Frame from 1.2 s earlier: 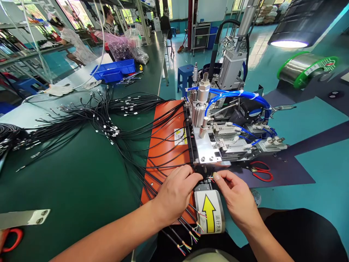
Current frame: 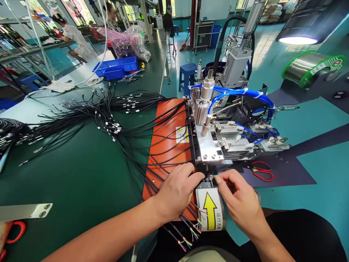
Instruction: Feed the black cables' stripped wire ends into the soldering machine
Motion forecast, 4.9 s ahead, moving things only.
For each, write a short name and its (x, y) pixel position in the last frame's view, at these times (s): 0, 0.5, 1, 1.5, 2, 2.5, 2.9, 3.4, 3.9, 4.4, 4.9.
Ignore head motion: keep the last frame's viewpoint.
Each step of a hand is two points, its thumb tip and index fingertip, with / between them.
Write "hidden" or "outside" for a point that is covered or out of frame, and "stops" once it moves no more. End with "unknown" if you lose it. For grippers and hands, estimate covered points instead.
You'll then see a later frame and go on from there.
black cable with stripped wire ends: hidden hidden hidden (153, 182) (152, 175) (152, 171) stops
left hand: (197, 180)/(203, 179) (198, 180)/(204, 178) (197, 183)/(203, 179) (194, 182)/(199, 181) (199, 189)/(204, 182) (203, 187)/(206, 183) (201, 187)/(202, 187) stops
right hand: (218, 177)/(217, 184) (218, 175)/(213, 173) (217, 173)/(214, 178) (213, 198)/(208, 190) (209, 202)/(204, 203) (222, 193)/(221, 181) (220, 193)/(217, 180) (219, 195)/(215, 181) (218, 194)/(213, 182) (218, 194)/(214, 180) (212, 193)/(209, 192)

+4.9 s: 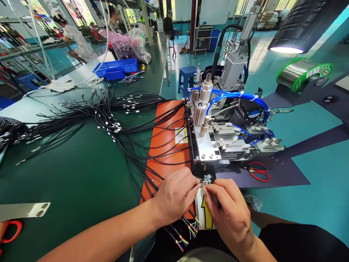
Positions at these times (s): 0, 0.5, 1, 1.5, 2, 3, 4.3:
left hand: (198, 185)/(198, 187) (199, 186)/(199, 189) (200, 186)/(203, 184) (194, 181)/(204, 177) stops
right hand: (210, 192)/(207, 191) (214, 181)/(211, 186) (213, 179)/(212, 186) (215, 173)/(212, 178) (214, 173)/(212, 177) (215, 173)/(212, 178) (216, 177)/(215, 183)

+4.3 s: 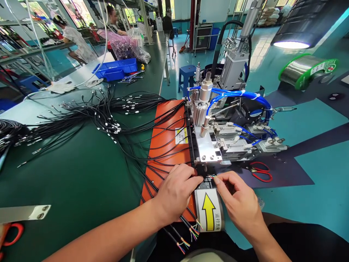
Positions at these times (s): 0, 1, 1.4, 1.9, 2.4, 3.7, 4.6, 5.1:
black cable with stripped wire ends: hidden hidden hidden (150, 186) (149, 183) (154, 167) stops
left hand: (198, 183)/(204, 180) (195, 181)/(197, 182) (193, 182)/(197, 182) (192, 187)/(197, 184) (186, 208)/(190, 209) (206, 187)/(205, 191) (207, 186)/(204, 192) (206, 187)/(201, 194)
right hand: (216, 178)/(215, 184) (214, 173)/(212, 180) (218, 178)/(217, 183) (202, 220)/(199, 228) (208, 216)/(200, 219) (223, 198)/(221, 182) (224, 201)/(222, 180) (225, 201)/(221, 182)

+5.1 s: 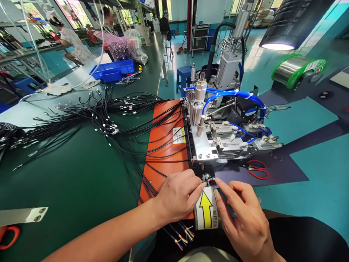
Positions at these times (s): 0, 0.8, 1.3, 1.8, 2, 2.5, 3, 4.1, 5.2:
left hand: (203, 185)/(198, 192) (203, 186)/(201, 191) (203, 186)/(199, 193) (193, 179)/(201, 179) (191, 179)/(199, 179) (191, 178)/(198, 179) (191, 178)/(197, 180) (197, 182)/(199, 179) (197, 183)/(200, 179)
right hand: (221, 198)/(217, 180) (220, 179)/(216, 182) (215, 178)/(214, 185) (214, 172)/(211, 177) (213, 171)/(210, 177) (212, 171)/(210, 178) (212, 171)/(210, 178) (212, 172)/(210, 179) (215, 174)/(213, 177)

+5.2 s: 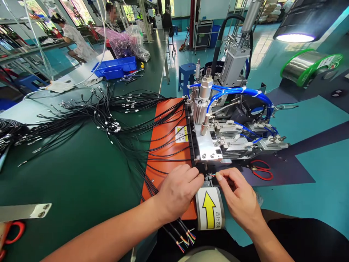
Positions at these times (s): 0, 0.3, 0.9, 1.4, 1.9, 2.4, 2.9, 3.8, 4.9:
black cable with stripped wire ends: hidden hidden hidden (150, 187) (149, 187) (158, 168) (160, 170) (157, 171) (157, 171)
left hand: (200, 182)/(203, 179) (200, 182)/(203, 180) (197, 182)/(201, 178) (194, 182)/(197, 182) (201, 184)/(204, 183) (210, 188)/(213, 186) (208, 187)/(211, 186) (207, 186)/(208, 187) (206, 186)/(207, 188)
right hand: (218, 174)/(216, 177) (218, 175)/(213, 171) (215, 171)/(214, 178) (194, 224)/(190, 225) (199, 214)/(196, 222) (226, 189)/(223, 181) (229, 193)/(227, 181) (225, 194)/(223, 180) (224, 182)/(220, 179)

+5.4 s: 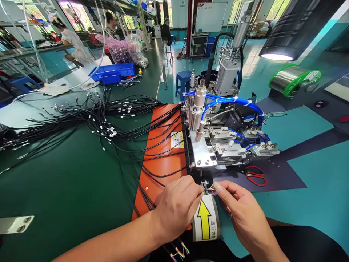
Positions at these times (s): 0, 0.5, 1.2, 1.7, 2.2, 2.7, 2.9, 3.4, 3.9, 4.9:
left hand: (201, 194)/(202, 196) (196, 192)/(204, 187) (193, 188)/(201, 186) (194, 189)/(200, 186) (196, 190)/(200, 188) (196, 191)/(201, 187) (197, 191)/(201, 187) (196, 190)/(201, 187) (196, 190)/(201, 186) (185, 203)/(195, 200)
right hand: (215, 185)/(209, 186) (212, 180)/(207, 182) (211, 178)/(208, 184) (210, 178)/(209, 185) (210, 177)/(209, 186) (214, 179)/(208, 178) (212, 179)/(209, 181) (213, 178)/(211, 183) (213, 182)/(211, 188) unknown

